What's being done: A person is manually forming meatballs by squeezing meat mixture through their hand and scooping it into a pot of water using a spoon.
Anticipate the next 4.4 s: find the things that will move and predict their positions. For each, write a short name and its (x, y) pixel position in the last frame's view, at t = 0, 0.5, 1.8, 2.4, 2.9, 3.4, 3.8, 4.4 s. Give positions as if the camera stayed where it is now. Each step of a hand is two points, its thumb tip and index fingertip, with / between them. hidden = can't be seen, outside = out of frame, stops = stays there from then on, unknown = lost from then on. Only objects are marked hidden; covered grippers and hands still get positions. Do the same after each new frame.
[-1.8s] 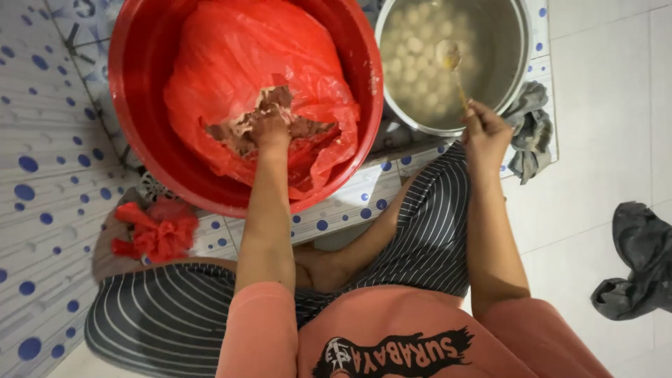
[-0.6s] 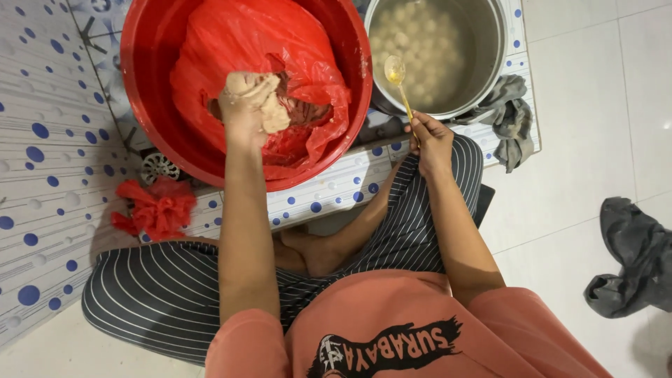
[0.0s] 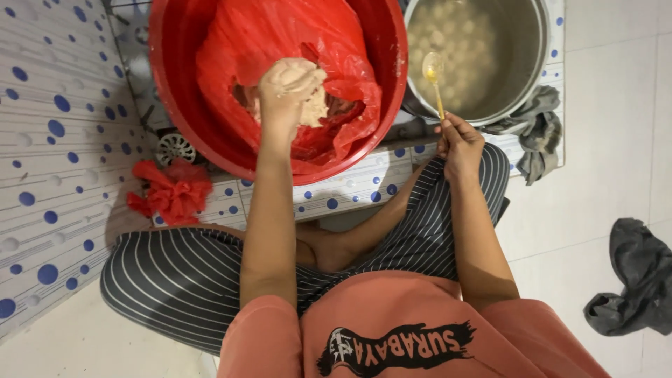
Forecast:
gold metal spoon: (438, 90) (437, 89) (423, 59) (322, 69) (366, 96) (477, 34) (449, 63) (478, 48)
handful of meat paste: (301, 90) (303, 88) (298, 84) (300, 94) (307, 83) (301, 90) (283, 97) (299, 94)
pale meatball: hidden hidden hidden (291, 74) (339, 77) hidden hidden hidden
left hand: (318, 79)/(309, 66) (316, 59)/(316, 75) (309, 54)/(311, 76) (326, 73)/(314, 72) (317, 79)/(316, 80) (312, 96)/(304, 92) (289, 108)/(284, 106) (302, 69)/(293, 77)
right hand: (444, 120)/(442, 113) (444, 119)/(442, 112) (441, 95)/(437, 85) (374, 96)/(359, 85) (394, 115)/(386, 109) (487, 60)/(485, 50) (468, 76)/(459, 67) (492, 71)/(490, 63)

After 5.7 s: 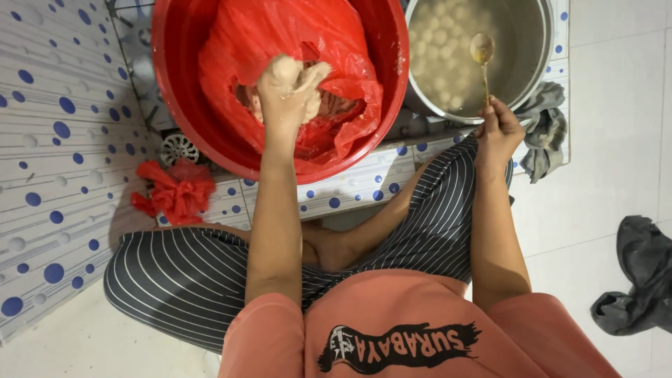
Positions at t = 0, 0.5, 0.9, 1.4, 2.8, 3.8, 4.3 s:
gold metal spoon: (484, 71) (480, 74) (479, 73) (475, 60) (420, 93) (358, 115) (397, 101)
handful of meat paste: (294, 84) (304, 88) (308, 87) (304, 86) (307, 90) (312, 72) (287, 92)
pale meatball: hidden (298, 76) (298, 74) (298, 71) (395, 66) hidden hidden
left hand: (322, 70)/(312, 72) (328, 78)/(314, 70) (322, 61)/(325, 72) (338, 75)/(320, 72) (319, 91)/(315, 94) (354, 81)/(346, 77) (303, 73)/(290, 74)
right hand: (490, 105)/(489, 97) (485, 105)/(485, 98) (485, 105)/(483, 99) (482, 96)/(482, 86) (442, 111)/(434, 103) (381, 125)/(374, 121) (424, 121)/(418, 114)

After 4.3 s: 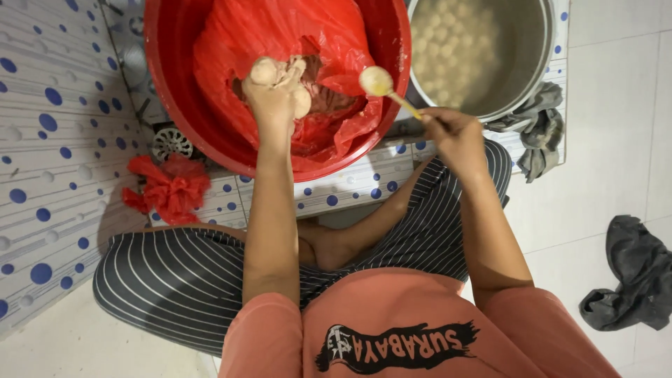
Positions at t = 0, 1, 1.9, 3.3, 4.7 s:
gold metal spoon: (396, 98) (384, 56) (379, 66) (339, 100) (350, 110)
handful of meat paste: (284, 86) (275, 84) (295, 78) (300, 91) (300, 68)
left hand: (300, 67)/(287, 68) (255, 48)/(277, 53) (326, 70)/(310, 55) (319, 95)/(313, 85) (349, 81)/(332, 65)
right hand: (423, 119)/(417, 112) (411, 80)/(402, 70) (415, 91)/(407, 82) (369, 117)/(362, 108) (371, 123)/(365, 116)

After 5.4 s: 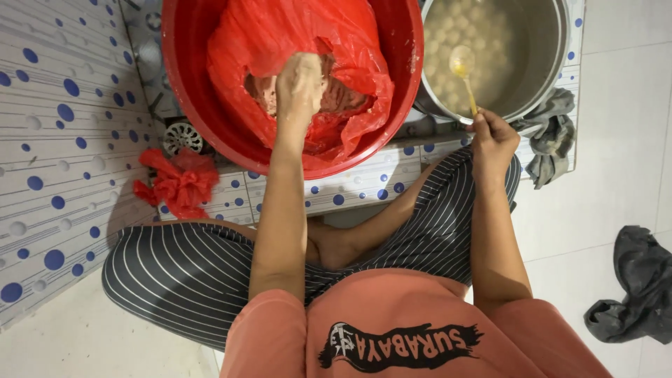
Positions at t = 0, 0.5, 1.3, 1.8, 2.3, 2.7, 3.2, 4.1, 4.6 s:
gold metal spoon: (467, 84) (479, 79) (477, 79) (476, 79) (426, 55) (346, 68) (351, 106) (391, 105) (372, 114)
handful of meat paste: (307, 80) (309, 81) (311, 84) (312, 87) (311, 76) (313, 95) (308, 91) (322, 92) (320, 79)
pale meatball: hidden (306, 76) (309, 70) (308, 76) (308, 76) (308, 76) (327, 93) hidden hidden
left hand: (309, 58)/(316, 75) (336, 71)/(322, 72) (350, 79)/(329, 75) (341, 79)/(326, 75) (348, 79)/(331, 57) (346, 81)/(326, 88) (327, 92)/(327, 91) (327, 56)/(324, 70) (357, 78)/(352, 74)
right hand: (479, 115)/(475, 108) (483, 112)/(481, 106) (483, 111)/(479, 104) (481, 112)/(477, 105) (454, 93)/(449, 85) (402, 98)/(386, 87) (384, 121)/(377, 119) (420, 128)/(413, 118) (400, 126)/(393, 125)

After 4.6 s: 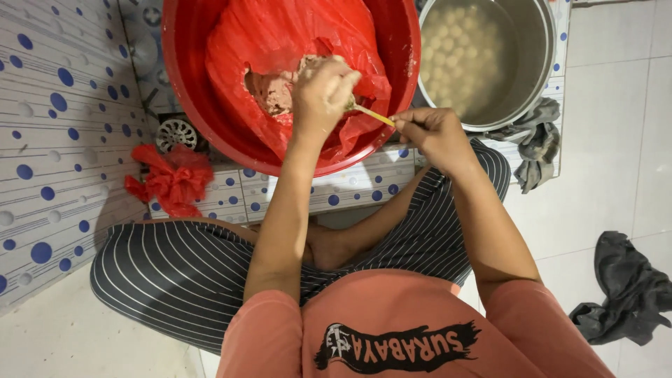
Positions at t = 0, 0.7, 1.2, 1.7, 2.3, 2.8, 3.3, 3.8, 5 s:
gold metal spoon: (370, 112) (474, 88) (476, 86) (475, 86) (443, 65) (347, 73) (362, 110) (464, 70) (419, 120)
handful of meat paste: (319, 76) (309, 78) (313, 84) (317, 85) (319, 73) (315, 96) (312, 92) (307, 83) (308, 112)
pale meatball: hidden hidden (312, 72) (314, 76) (312, 78) (311, 79) (337, 94) hidden hidden
left hand: (356, 77)/(351, 73) (312, 52)/(319, 74) (351, 80)/(334, 75) (337, 80)/(327, 71) (347, 77)/(332, 69) (348, 80)/(336, 86) (325, 95)/(324, 93) (319, 80)/(315, 79) (340, 99)/(320, 93)
right hand: (397, 124)/(389, 123) (479, 119)/(476, 115) (481, 118)/(475, 115) (480, 118)/(473, 115) (464, 99)/(462, 92) (393, 102)/(383, 92) (396, 126)/(389, 121) (476, 95)/(478, 90) (439, 143)/(433, 138)

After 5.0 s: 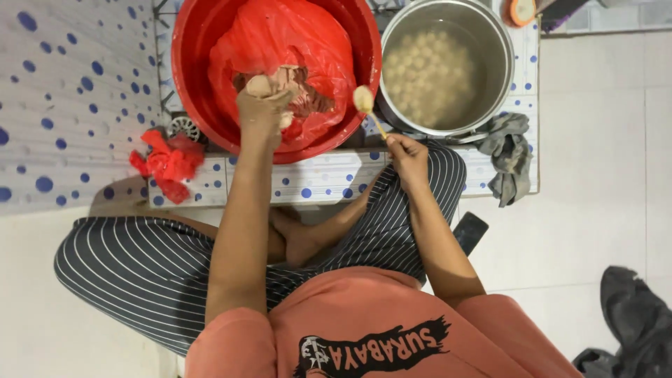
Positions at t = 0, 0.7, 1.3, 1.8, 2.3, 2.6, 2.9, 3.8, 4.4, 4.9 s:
gold metal spoon: (373, 117) (383, 106) (378, 97) (336, 71) (279, 77) (302, 107) (373, 102) (445, 92) (425, 89) (430, 92)
handful of meat paste: (269, 99) (267, 89) (277, 91) (265, 79) (271, 100) (280, 107) (279, 110) (284, 108) hidden hidden
pale meatball: hidden hidden (275, 86) (272, 89) (268, 91) (287, 101) (353, 86) hidden hidden hidden
left hand: (297, 90)/(279, 84) (248, 64)/(264, 81) (301, 95)/(283, 76) (291, 79)/(282, 76) (290, 101)/(287, 97) (298, 113)/(295, 110) (289, 113)/(288, 112) (303, 107)/(290, 110) (277, 97)/(268, 97) (263, 102)/(259, 100)
right hand: (391, 137)/(387, 134) (395, 130)/(393, 126) (391, 120)/(391, 116) (360, 94)/(354, 89) (318, 102)/(307, 95) (325, 119)/(320, 115) (393, 117)/(391, 115) (463, 111)/(462, 107) (440, 111)/(438, 108) (444, 114)/(442, 109)

